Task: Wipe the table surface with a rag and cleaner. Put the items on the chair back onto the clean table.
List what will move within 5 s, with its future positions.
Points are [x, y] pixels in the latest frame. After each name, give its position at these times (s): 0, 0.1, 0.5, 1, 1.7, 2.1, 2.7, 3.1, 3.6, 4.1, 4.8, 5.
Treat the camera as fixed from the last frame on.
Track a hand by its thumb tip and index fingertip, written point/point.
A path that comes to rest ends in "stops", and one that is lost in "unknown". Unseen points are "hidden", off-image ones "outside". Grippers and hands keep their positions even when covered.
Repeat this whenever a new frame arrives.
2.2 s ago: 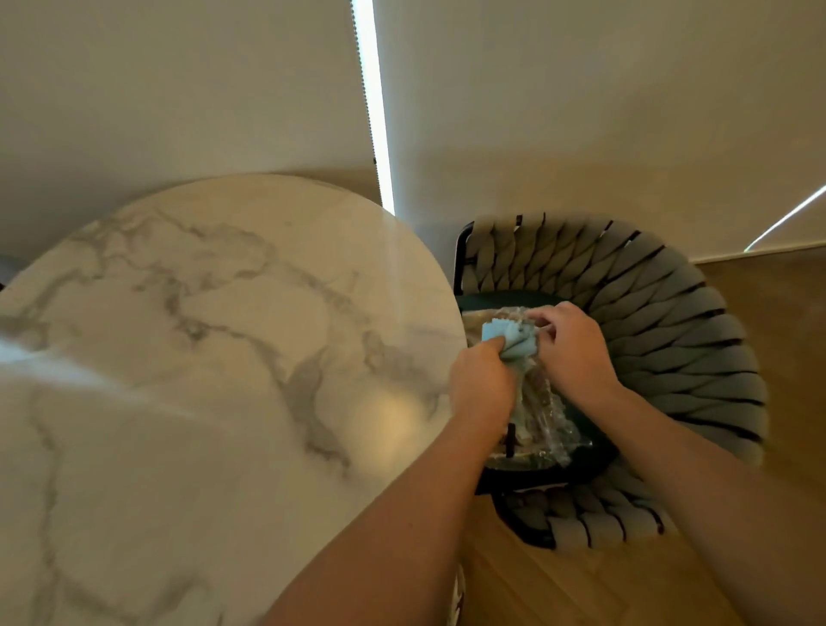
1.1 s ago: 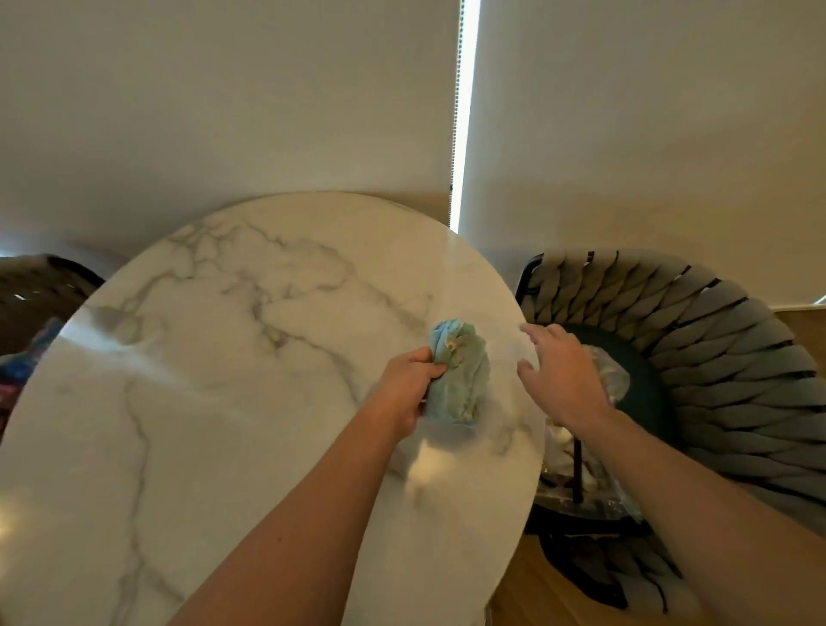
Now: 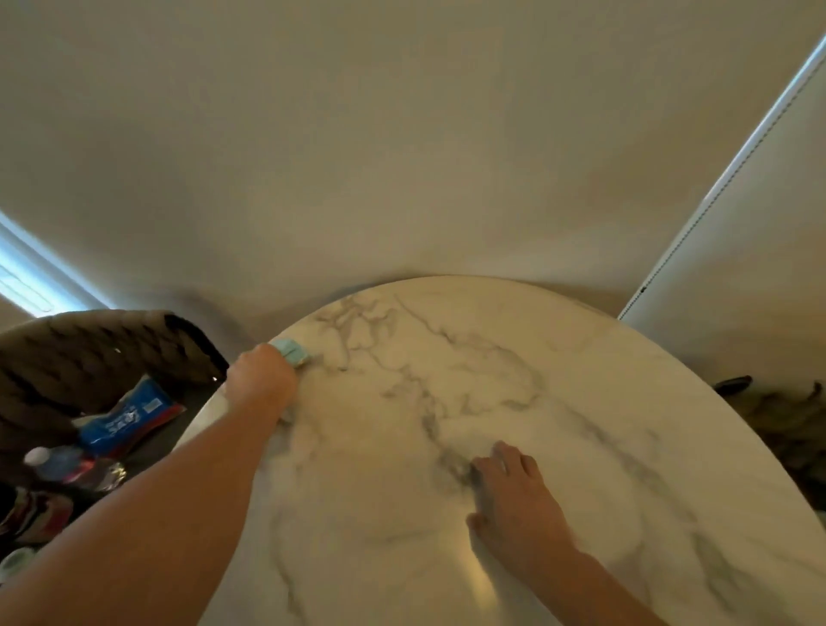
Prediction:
light blue rag: [287, 352] [330, 333] [533, 329] outside outside [365, 525] [63, 554] [163, 500] [172, 514] stops
dark sauce bottle with yellow cap: [28, 514] [28, 514] [28, 514] [28, 514] [28, 514] [28, 514] [28, 514] [28, 514] [28, 514] [28, 514] [21, 504] outside
small toothpick jar with pale blue lid: [15, 564] [15, 564] [15, 564] [15, 564] [15, 564] [15, 564] [15, 564] [15, 564] [15, 564] [20, 563] outside outside
left hand: [278, 366]/[270, 367] [317, 345]/[311, 342] [524, 330]/[520, 326] outside [821, 576]/outside [342, 534]/[368, 507] [19, 558]/[53, 531] [160, 520]/[163, 502] [101, 551]/[91, 540] [26, 571]/outside outside outside
right hand: [463, 510]/[466, 460] [467, 513]/[468, 463] [656, 476]/[651, 448] outside outside [490, 491]/[484, 494] [43, 509]/[52, 509] [122, 476]/[122, 476] [87, 514]/[105, 498] outside outside outside

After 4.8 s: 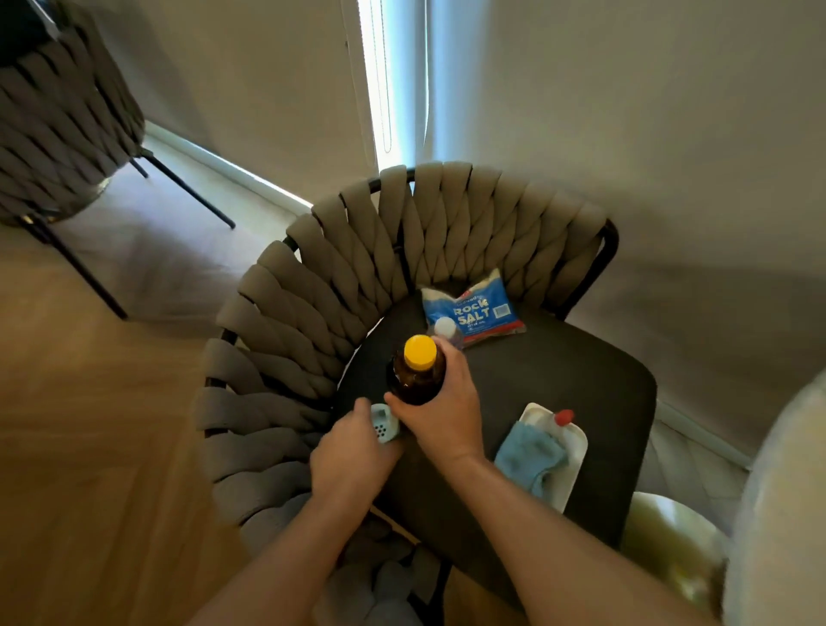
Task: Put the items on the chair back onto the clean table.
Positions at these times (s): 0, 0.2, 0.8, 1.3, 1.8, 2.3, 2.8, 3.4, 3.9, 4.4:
dark sauce bottle with yellow cap: [417, 372] [455, 400] hidden outside outside outside outside outside outside outside
small toothpick jar with pale blue lid: [382, 423] [379, 426] outside outside outside outside outside outside stops
left hand: [405, 431]/[378, 413] [414, 433]/[380, 406] outside outside outside outside outside outside outside [536, 364]/[505, 352]
right hand: [385, 396]/[428, 336] [422, 413]/[479, 344] unknown

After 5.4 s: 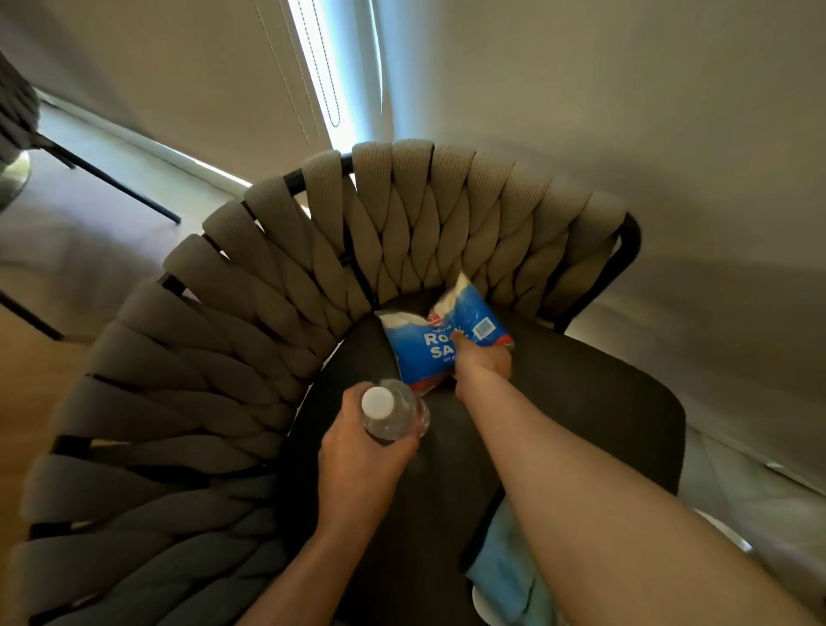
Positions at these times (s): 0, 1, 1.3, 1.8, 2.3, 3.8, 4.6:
blue rock salt bag: [443, 338] outside [743, 363] [743, 363] [743, 363] [747, 381] outside
right hand: [450, 330]/[478, 341] outside outside unknown

